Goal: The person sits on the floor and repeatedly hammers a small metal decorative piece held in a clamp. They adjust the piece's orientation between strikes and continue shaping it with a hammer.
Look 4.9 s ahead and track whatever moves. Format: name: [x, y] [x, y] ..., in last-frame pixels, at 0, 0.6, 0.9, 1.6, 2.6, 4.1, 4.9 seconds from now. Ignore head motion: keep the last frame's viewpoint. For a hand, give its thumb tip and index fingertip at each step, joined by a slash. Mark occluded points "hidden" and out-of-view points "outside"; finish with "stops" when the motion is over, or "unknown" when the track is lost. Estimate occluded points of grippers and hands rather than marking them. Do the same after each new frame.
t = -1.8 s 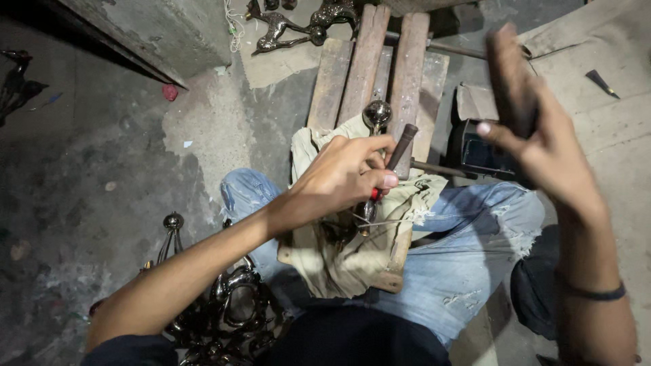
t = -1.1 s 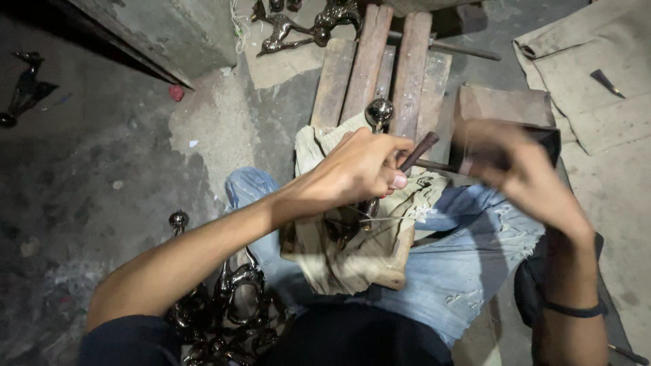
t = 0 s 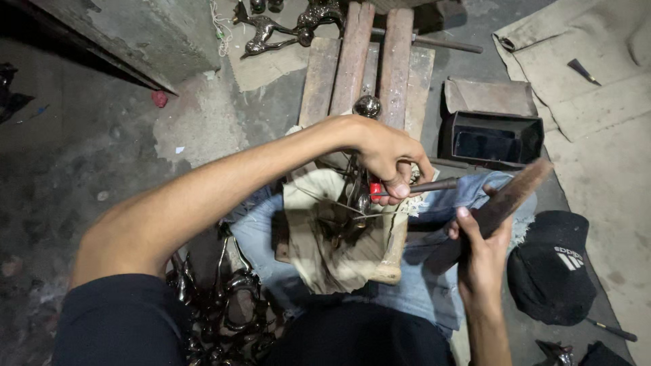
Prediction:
dark metal chisel: [419, 188] [415, 174] [407, 161] [400, 160] [408, 150] [382, 145] [368, 139]
wooden mallet stick: [490, 215] [483, 187] [493, 152] [477, 150] [479, 201] [470, 110] [454, 136]
left hand: [403, 198]/[421, 193] [398, 188]/[420, 165] [399, 178]/[410, 149] [392, 181]/[403, 150] [404, 178]/[402, 160] [378, 169]/[381, 136] [374, 165]/[368, 125]
right hand: [462, 211]/[487, 190] [448, 197]/[477, 162] [461, 166]/[492, 120] [448, 167]/[464, 120] [453, 190]/[486, 172] [440, 133]/[471, 61] [428, 154]/[435, 127]

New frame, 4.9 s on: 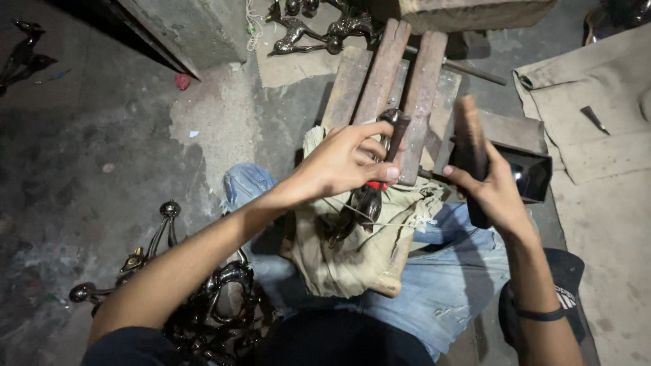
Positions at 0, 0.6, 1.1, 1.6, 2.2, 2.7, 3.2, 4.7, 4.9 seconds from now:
dark metal chisel: [393, 148] [389, 151] [406, 157] [413, 166] [384, 160] [387, 164] [362, 160] [352, 166] [359, 162]
wooden mallet stick: [473, 159] [472, 91] [470, 143] [499, 162] [481, 173] [461, 122] [428, 108] [388, 108] [394, 88]
left hand: [397, 175]/[394, 135] [395, 172]/[392, 135] [401, 180]/[407, 144] [406, 186]/[416, 157] [382, 177]/[392, 162] [381, 179]/[396, 167] [369, 174]/[371, 167] [363, 179]/[360, 172] [367, 176]/[366, 167]
right hand: [445, 173]/[455, 148] [459, 127]/[471, 89] [457, 177]/[452, 132] [466, 182]/[486, 132] [451, 181]/[466, 163] [458, 155]/[449, 105] [459, 133]/[423, 91] [402, 133]/[374, 90] [393, 119]/[374, 62]

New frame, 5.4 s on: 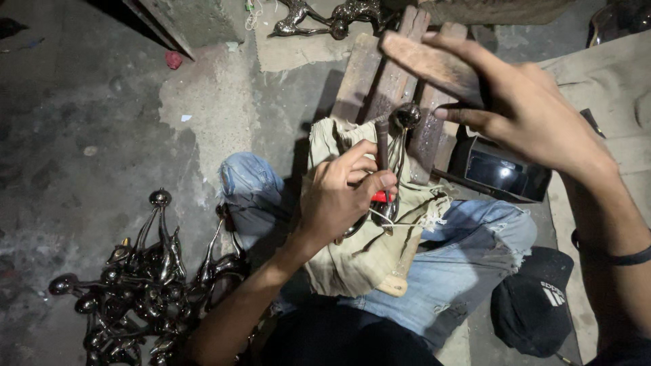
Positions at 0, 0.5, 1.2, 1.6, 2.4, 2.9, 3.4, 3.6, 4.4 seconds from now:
dark metal chisel: [384, 159] [398, 162] [445, 200] [443, 208] [438, 209] [423, 159] [434, 173] [432, 172] [411, 152]
wooden mallet stick: [453, 75] [478, 114] [533, 192] [557, 223] [537, 225] [536, 254] [608, 180] [540, 164] [493, 111]
left hand: [394, 175]/[388, 162] [402, 176]/[400, 155] [423, 200]/[458, 196] [420, 207]/[457, 203] [412, 201]/[447, 197] [419, 181]/[427, 171] [412, 179]/[440, 169] [413, 173]/[444, 156] [405, 168]/[415, 151]
right hand: [443, 123]/[436, 42] [479, 156]/[473, 88] [508, 213]/[534, 180] [525, 230]/[548, 215] [518, 236]/[550, 205] [520, 232]/[544, 232] [541, 192]/[579, 163] [506, 184]/[539, 138] [474, 150]/[481, 99]

